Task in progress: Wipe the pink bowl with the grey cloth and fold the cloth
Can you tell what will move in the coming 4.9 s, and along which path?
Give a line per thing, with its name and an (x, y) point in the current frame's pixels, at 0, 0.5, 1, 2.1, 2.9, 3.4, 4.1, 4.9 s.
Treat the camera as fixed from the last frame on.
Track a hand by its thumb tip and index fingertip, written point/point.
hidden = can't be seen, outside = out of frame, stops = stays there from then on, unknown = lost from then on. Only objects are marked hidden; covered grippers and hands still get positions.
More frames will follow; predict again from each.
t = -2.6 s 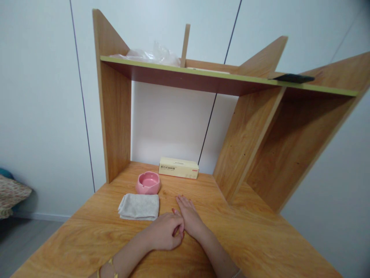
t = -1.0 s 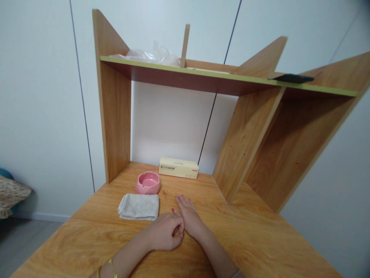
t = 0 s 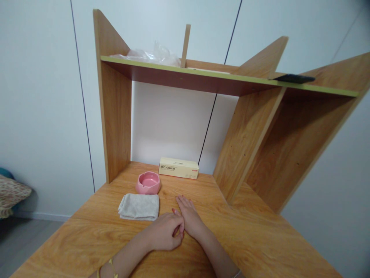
left hand: (179, 236)/(181, 237) (179, 235)/(180, 237) (179, 236)/(181, 238) (179, 236)/(180, 237) (178, 235)/(180, 237) (178, 235)/(180, 237) (179, 236)/(180, 238) (164, 193)/(166, 194)

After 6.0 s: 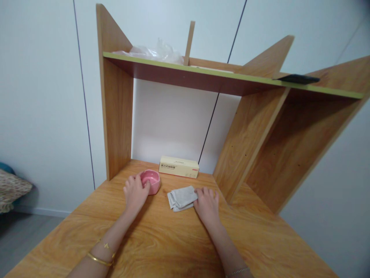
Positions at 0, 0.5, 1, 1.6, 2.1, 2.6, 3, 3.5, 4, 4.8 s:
pink bowl: (150, 182) hidden hidden (158, 186) (169, 194) (172, 196) (177, 199) (180, 202) (177, 199) (176, 200)
grey cloth: (183, 198) (182, 196) (185, 193) (235, 174) (189, 189) (201, 206) (206, 208) (211, 202) (204, 200) (200, 199)
right hand: (198, 199)/(194, 193) (189, 193)/(186, 193) (195, 187)/(190, 190) (240, 177)/(235, 185) (188, 188)/(185, 190) (183, 194)/(187, 190) (183, 200)/(197, 186) (190, 194)/(195, 178) (185, 197)/(194, 183) (189, 195)/(196, 181)

